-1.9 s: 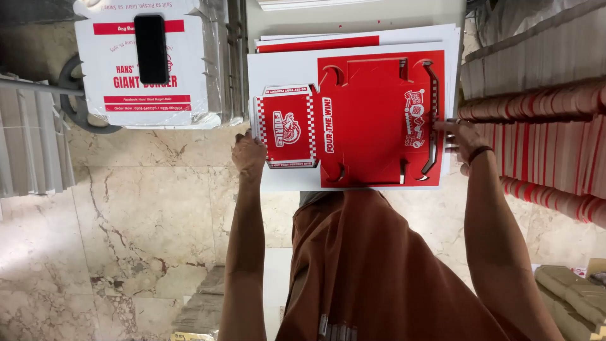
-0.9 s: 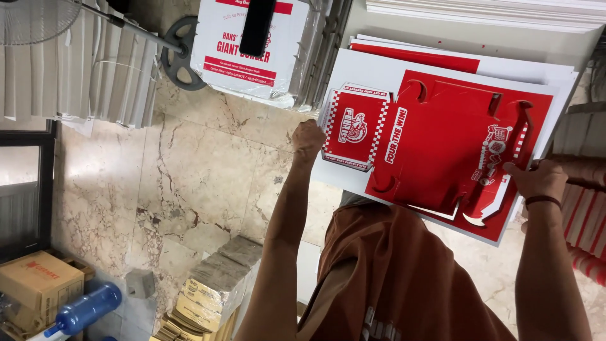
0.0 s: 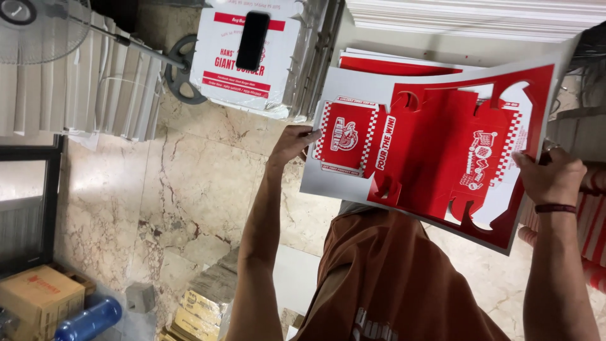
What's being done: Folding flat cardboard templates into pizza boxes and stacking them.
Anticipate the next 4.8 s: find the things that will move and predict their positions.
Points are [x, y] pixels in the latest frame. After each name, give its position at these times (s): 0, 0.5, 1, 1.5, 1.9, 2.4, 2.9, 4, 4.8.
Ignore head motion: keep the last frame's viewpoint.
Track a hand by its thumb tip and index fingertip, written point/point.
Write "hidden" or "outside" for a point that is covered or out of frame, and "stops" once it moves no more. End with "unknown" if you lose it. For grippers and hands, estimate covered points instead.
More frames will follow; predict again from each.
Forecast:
red and white cardboard offcut frames: [426, 152] [468, 123] outside outside outside outside outside hidden outside
red die-cut box blanks: [417, 152] [409, 140] [409, 140] [409, 140] [409, 140] [409, 140] [409, 140] [436, 129] [444, 145]
left hand: [321, 133]/[321, 134] [302, 92]/[307, 90] outside outside outside outside outside [329, 123]/[329, 121] [345, 97]/[349, 70]
right hand: [516, 154]/[539, 168] outside outside outside outside outside outside [500, 161]/[501, 159] [507, 224]/[513, 183]

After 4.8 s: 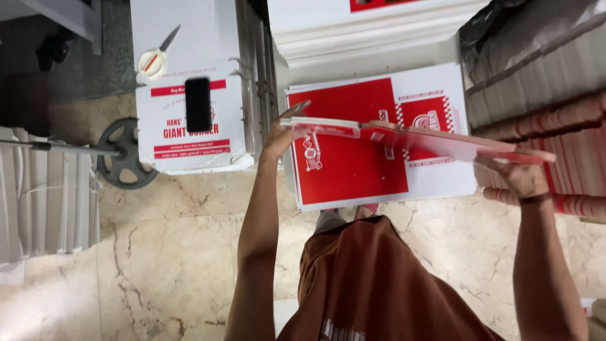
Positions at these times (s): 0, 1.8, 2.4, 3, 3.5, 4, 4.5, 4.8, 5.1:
red die-cut box blanks: [412, 140] outside outside outside stops
left hand: [314, 126]/[308, 101] [336, 159]/[329, 142] [313, 164]/[288, 149] [351, 182]/[339, 160] [410, 148]/[396, 124] [368, 114]/[355, 98] [419, 111]/[425, 90] [389, 190]/[377, 168] [441, 134]/[419, 112]
right hand: [486, 190]/[476, 153] outside outside unknown

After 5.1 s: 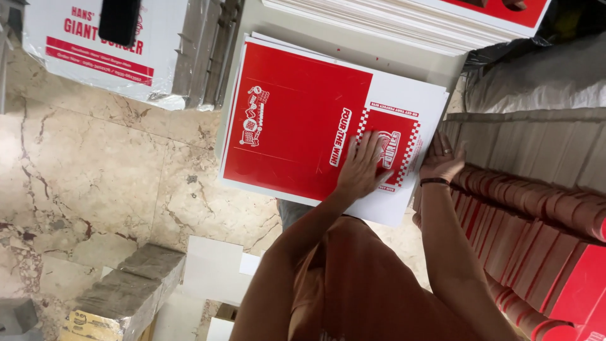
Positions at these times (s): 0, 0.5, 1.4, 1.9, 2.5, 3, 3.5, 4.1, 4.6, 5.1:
left hand: [394, 175]/[383, 142] [386, 150]/[372, 117] [430, 176]/[436, 166] [246, 144]/[239, 122] [234, 170]/[238, 142] [253, 184]/[243, 142] [250, 186]/[241, 144] stops
right hand: [467, 146]/[444, 133] [466, 138]/[445, 123] [464, 136]/[460, 133] outside [401, 200]/[410, 206] [396, 193]/[412, 204] [393, 194]/[410, 203] [399, 197]/[413, 205] [398, 196]/[409, 197] [400, 191]/[408, 201]

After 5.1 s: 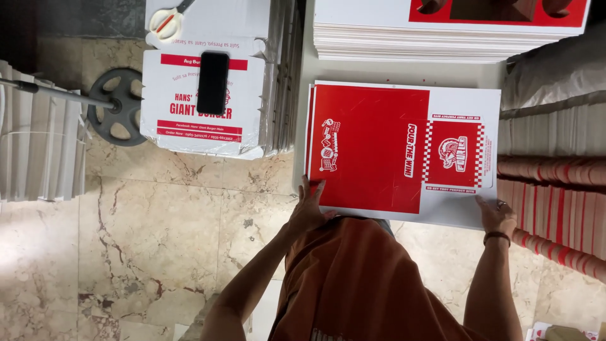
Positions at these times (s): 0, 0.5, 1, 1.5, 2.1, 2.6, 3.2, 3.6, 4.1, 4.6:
red and white printed cardboard sheets: [404, 153] [408, 155] [402, 162] [405, 179] [414, 186] [461, 131] [437, 158] [393, 185] [388, 181] [387, 180]
left hand: [338, 213]/[322, 180] [335, 209]/[320, 179] [302, 190]/[299, 177] [312, 209]/[291, 201] [316, 230]/[306, 208] [311, 92]/[299, 88] [282, 176]/[302, 171] [315, 232]/[295, 212] [438, 219]/[457, 183] [438, 197]/[467, 187]
right hand: [476, 194]/[486, 203] [489, 196]/[498, 189] [470, 224]/[469, 209] [459, 242]/[454, 240] [535, 234]/[534, 219] outside outside/[599, 221] [472, 252]/[472, 248] [463, 241]/[458, 236] [486, 202]/[473, 213]

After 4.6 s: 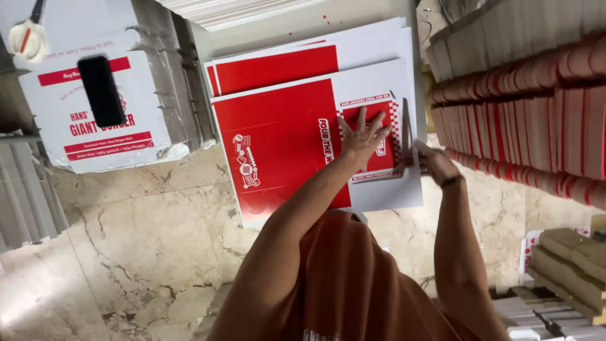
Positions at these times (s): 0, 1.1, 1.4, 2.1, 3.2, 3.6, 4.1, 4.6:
red and white printed cardboard sheets: [317, 142] [323, 134] [324, 134] [344, 124] [333, 128] [330, 133] [331, 135] [328, 144]
left hand: [368, 146]/[392, 128] [351, 148]/[377, 117] [336, 178]/[365, 150] [352, 170]/[378, 136] [303, 182]/[321, 150] [275, 189]/[305, 162] [267, 184]/[300, 166] [254, 166]/[300, 152]
right hand: [415, 139]/[407, 153] [446, 82]/[448, 90] [409, 195]/[406, 192] [388, 171]/[394, 164] [358, 181]/[360, 185] [321, 195]/[319, 198] [286, 208]/[290, 209] [268, 215]/[270, 227]

